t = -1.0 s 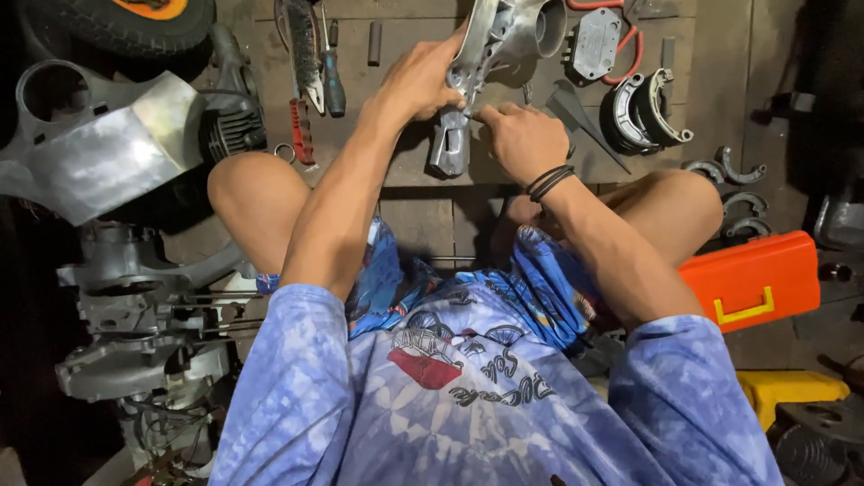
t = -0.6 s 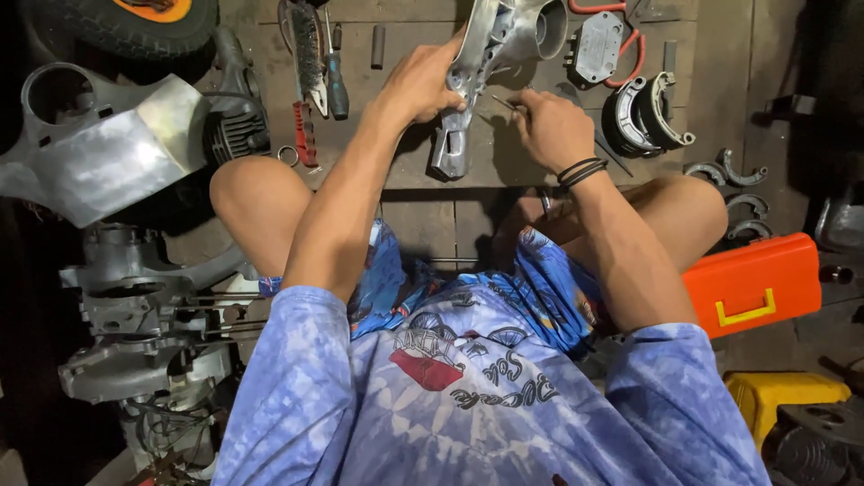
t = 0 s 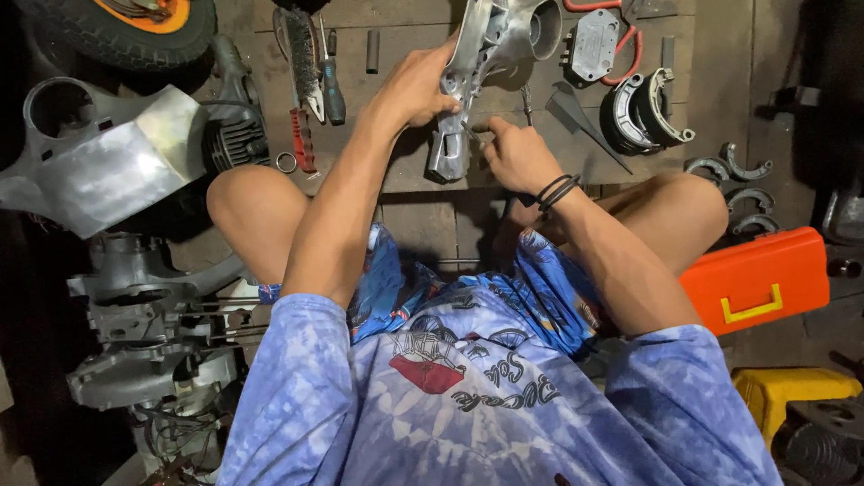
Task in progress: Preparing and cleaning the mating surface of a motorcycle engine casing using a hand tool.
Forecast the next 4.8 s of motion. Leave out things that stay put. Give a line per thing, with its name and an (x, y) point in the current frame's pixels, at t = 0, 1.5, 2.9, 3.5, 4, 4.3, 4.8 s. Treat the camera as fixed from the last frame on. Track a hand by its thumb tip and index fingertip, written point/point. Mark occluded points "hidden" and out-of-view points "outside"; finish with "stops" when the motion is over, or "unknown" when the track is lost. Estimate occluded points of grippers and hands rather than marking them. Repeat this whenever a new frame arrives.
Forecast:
thin metal hand file: (481, 128) (469, 118) (470, 112) (473, 112) (474, 120) (473, 120) (470, 132)
left hand: (450, 110)/(472, 32) (448, 108)/(463, 44) (446, 107)/(457, 50) (446, 106)/(459, 34) (443, 108)/(456, 50) (444, 109)/(458, 44) (441, 109)/(456, 39)
right hand: (493, 149)/(483, 131) (482, 137)/(474, 118) (476, 131)/(474, 113) (476, 128)/(477, 112) (479, 136)/(477, 130) (477, 135)/(480, 126) (472, 143)/(479, 136)

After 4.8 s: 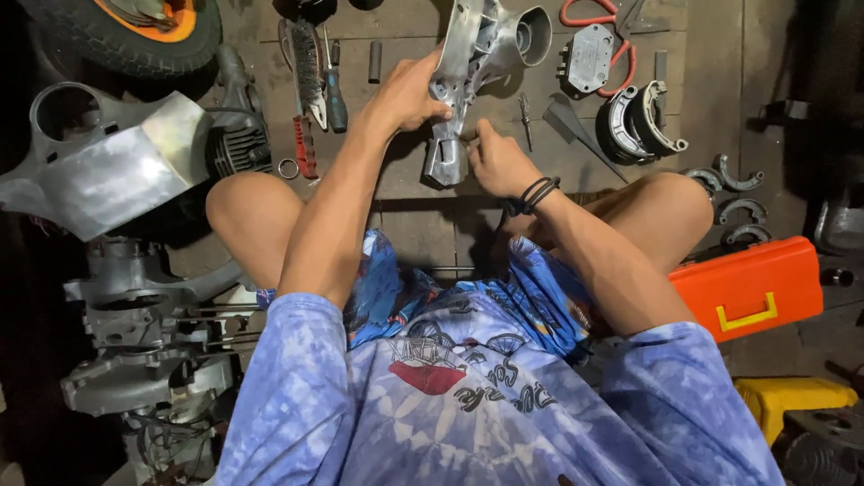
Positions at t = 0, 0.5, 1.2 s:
silver cast metal casing: (475, 69) (460, 69) (449, 70)
thin metal hand file: (470, 139) (507, 120) (498, 145)
left hand: (442, 117)/(456, 50) (435, 117)/(430, 72) (424, 122)/(415, 75)
right hand: (472, 150)/(478, 143) (513, 125)/(515, 112) (525, 119)/(541, 108)

